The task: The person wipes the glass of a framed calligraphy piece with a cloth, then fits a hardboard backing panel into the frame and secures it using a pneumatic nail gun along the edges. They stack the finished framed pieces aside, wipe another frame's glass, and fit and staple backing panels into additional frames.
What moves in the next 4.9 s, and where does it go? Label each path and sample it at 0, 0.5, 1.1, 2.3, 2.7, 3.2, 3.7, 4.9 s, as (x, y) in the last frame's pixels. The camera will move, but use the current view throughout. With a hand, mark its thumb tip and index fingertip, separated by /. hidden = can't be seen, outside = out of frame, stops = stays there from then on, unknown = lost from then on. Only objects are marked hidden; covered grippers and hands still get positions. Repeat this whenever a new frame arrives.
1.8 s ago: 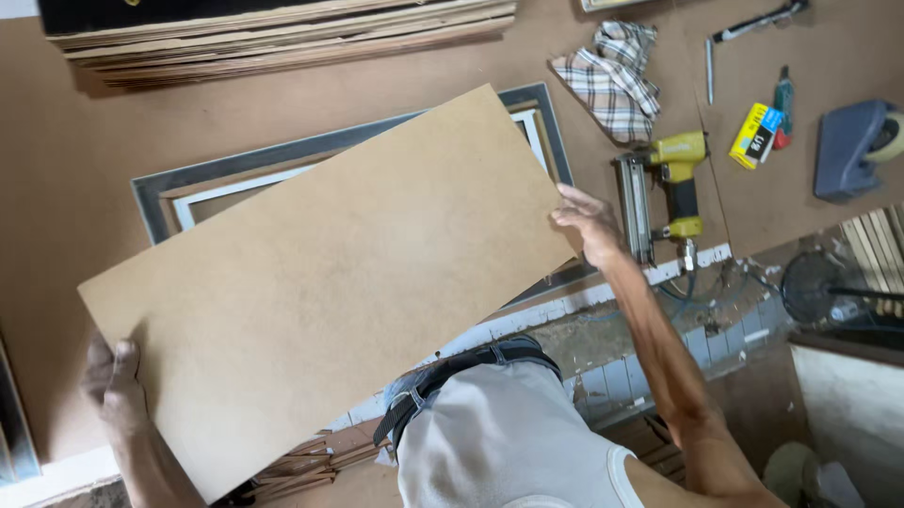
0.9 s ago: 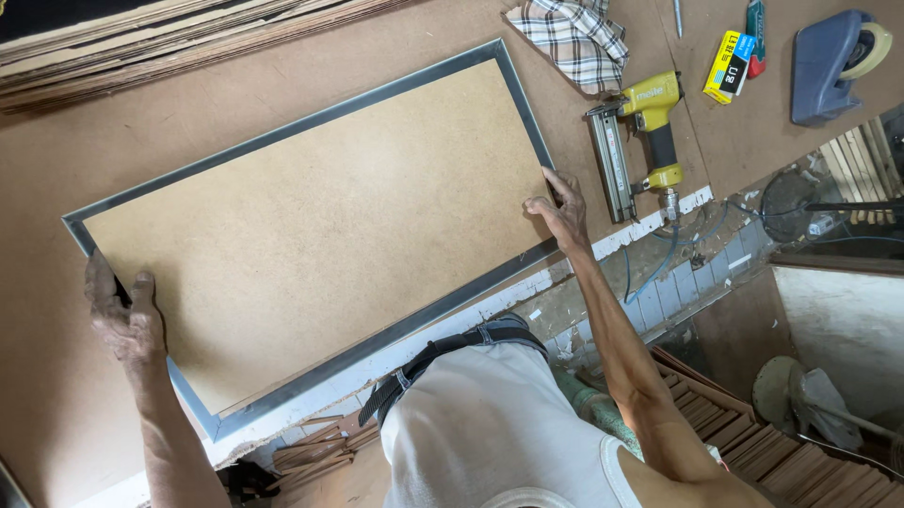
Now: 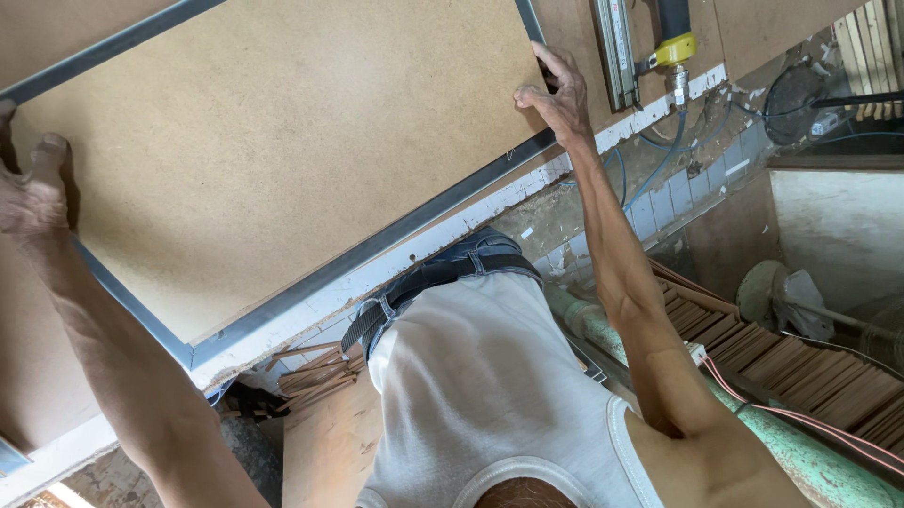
hardboard-backed calligraphy panel: (282, 130) (283, 150) (281, 132) (282, 140) (294, 146) (321, 150) stops
yellow pneumatic nail gun: (653, 31) (653, 31) (653, 31) (653, 31) (653, 31) (653, 31) (650, 1) (630, 145)
left hand: (50, 133)/(4, 89) (32, 128)/(33, 123) (101, 209)/(6, 186) (248, 321)/(165, 315) (231, 330)/(153, 315) (249, 285)/(144, 274) (496, 49)/(476, 3) unknown
right hand: (515, 95)/(528, 33) (520, 96)/(532, 39) (510, 63)/outside (482, 6)/outside (545, 152)/(547, 80) (525, 166)/(529, 90) (645, 42)/(659, 9) (664, 172)/(641, 129)

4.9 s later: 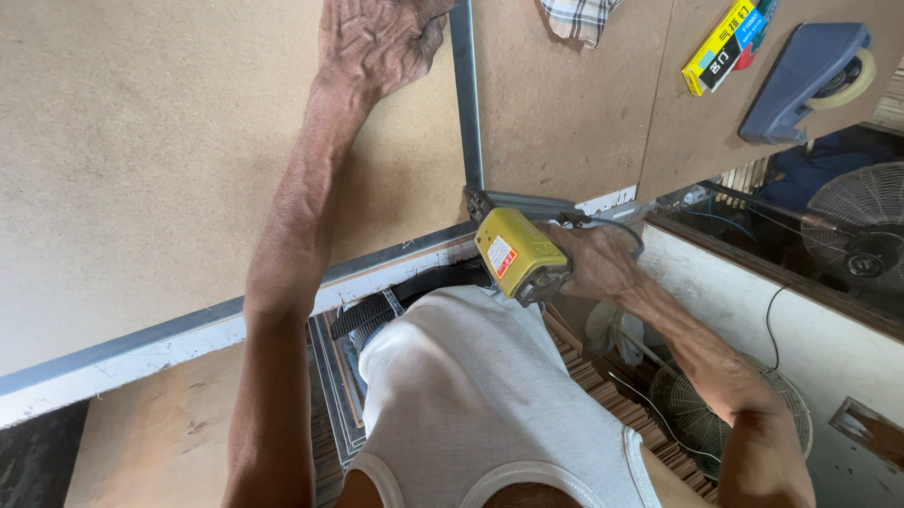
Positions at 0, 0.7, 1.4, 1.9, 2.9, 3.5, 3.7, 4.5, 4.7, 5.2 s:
yellow pneumatic nail gun: (525, 251) (529, 122) (543, 75) (495, 19) (350, 35) (250, 15) (123, 20) outside outside outside
right hand: (549, 276)/(543, 227) (553, 150)/(554, 111) (535, 134)/(523, 83) (500, 55)/(493, 6) (375, 96)/(369, 38) (299, 97)/(288, 39) (208, 113)/(193, 49) outside outside outside

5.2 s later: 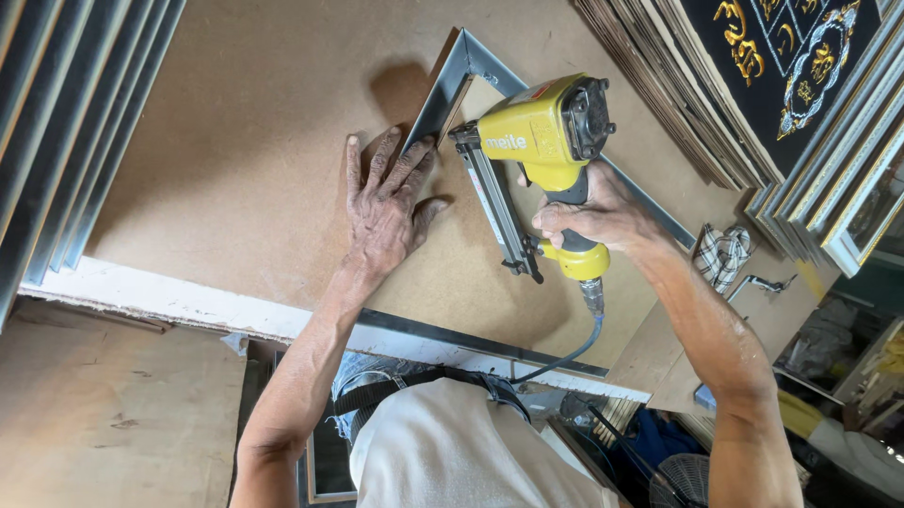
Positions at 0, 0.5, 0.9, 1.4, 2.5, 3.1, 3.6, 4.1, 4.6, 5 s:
yellow pneumatic nail gun: (544, 167) (543, 170) (501, 252) (485, 261) (494, 343) (521, 384) (532, 393) (548, 392) (602, 414) (603, 410)
left hand: (447, 206)/(431, 155) (449, 206)/(432, 151) (404, 275)/(387, 237) (398, 268)/(386, 238) (394, 292)/(405, 269) (443, 318)/(471, 270) (467, 354)/(523, 304) (467, 354)/(526, 304) (538, 366)/(576, 328) (550, 357)/(579, 335)
right hand: (539, 221)/(527, 182) (540, 226)/(531, 191) (511, 304)/(496, 262) (492, 312)/(480, 270) (488, 385)/(489, 372) (527, 426)/(525, 402) (528, 433)/(528, 422) (537, 431)/(540, 425) (586, 443)/(586, 413) (590, 440)/(588, 412)

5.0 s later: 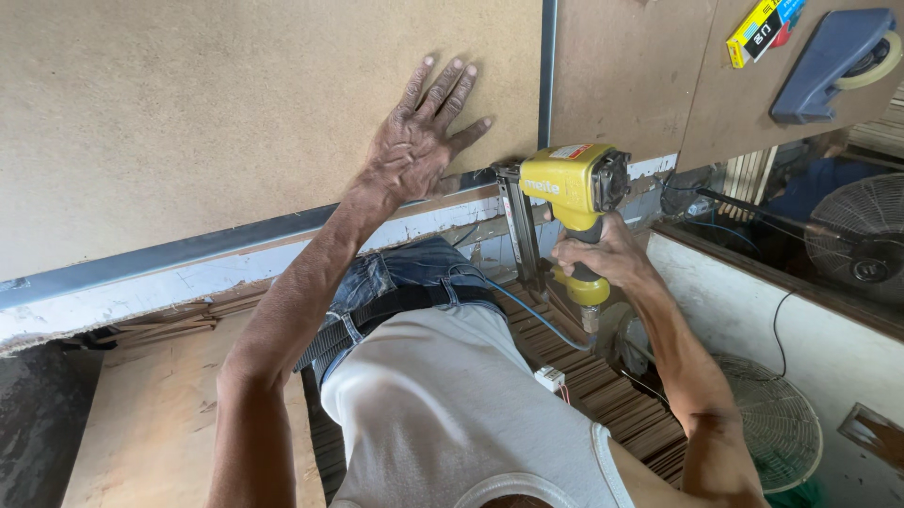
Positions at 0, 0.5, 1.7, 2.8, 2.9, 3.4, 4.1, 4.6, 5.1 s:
hardboard-backed calligraphy panel: (254, 99) (254, 99) (432, 123) outside outside outside outside outside outside
white and gold picture frame with grey back: (254, 106) (254, 106) (432, 147) outside outside outside outside outside outside
yellow pneumatic nail gun: (568, 205) (608, 172) hidden (625, 75) stops
left hand: (467, 176)/(489, 123) (466, 180)/(480, 95) outside outside outside outside outside outside outside
right hand: (559, 251)/(550, 218) (599, 210)/(590, 179) (753, 111)/(742, 88) outside outside outside outside outside outside

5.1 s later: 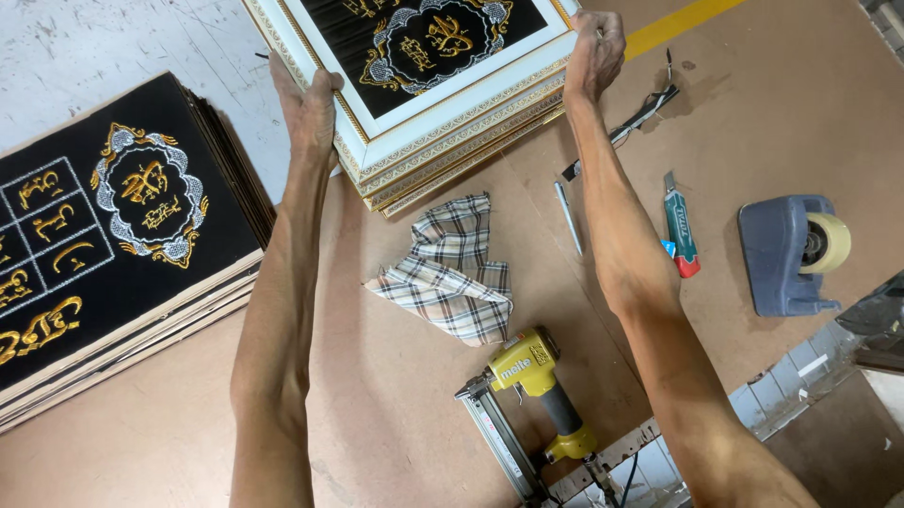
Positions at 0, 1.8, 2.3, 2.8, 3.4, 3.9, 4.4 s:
white and gold picture frame with grey back: (424, 49) (434, 59) (157, 95) (157, 95) (157, 95) (157, 95) hidden
left hand: (334, 59)/(269, 29) (324, 74)/(257, 52) outside unknown
right hand: outside/(581, 0) (607, 6)/(604, 11) (508, 238)/(508, 213) outside unknown

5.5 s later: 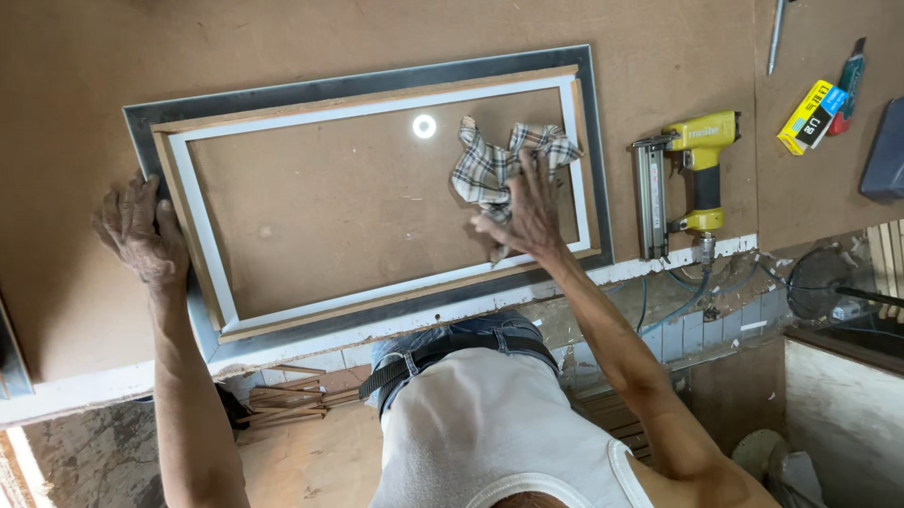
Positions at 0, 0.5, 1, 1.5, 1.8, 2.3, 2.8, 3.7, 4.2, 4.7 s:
plaid cloth: (508, 172) (326, 194) (493, 237) (518, 179) (365, 187) (522, 192) (241, 195) (595, 147) (677, 17) (677, 17)
left hand: (164, 193)/(152, 163) (188, 211)/(178, 186) (160, 216)/(156, 196) (167, 214)/(163, 194) (174, 200)/(164, 181) (177, 195)/(167, 172) (177, 190)/(163, 161) (154, 191)/(146, 167) outside outside
right hand: (482, 209)/(508, 163) (327, 249)/(315, 171) (445, 246)/(506, 220) (492, 219)/(533, 154) (370, 240)/(355, 152) (479, 229)/(514, 159) (218, 263)/(205, 175) (617, 133)/(602, 110) outside outside

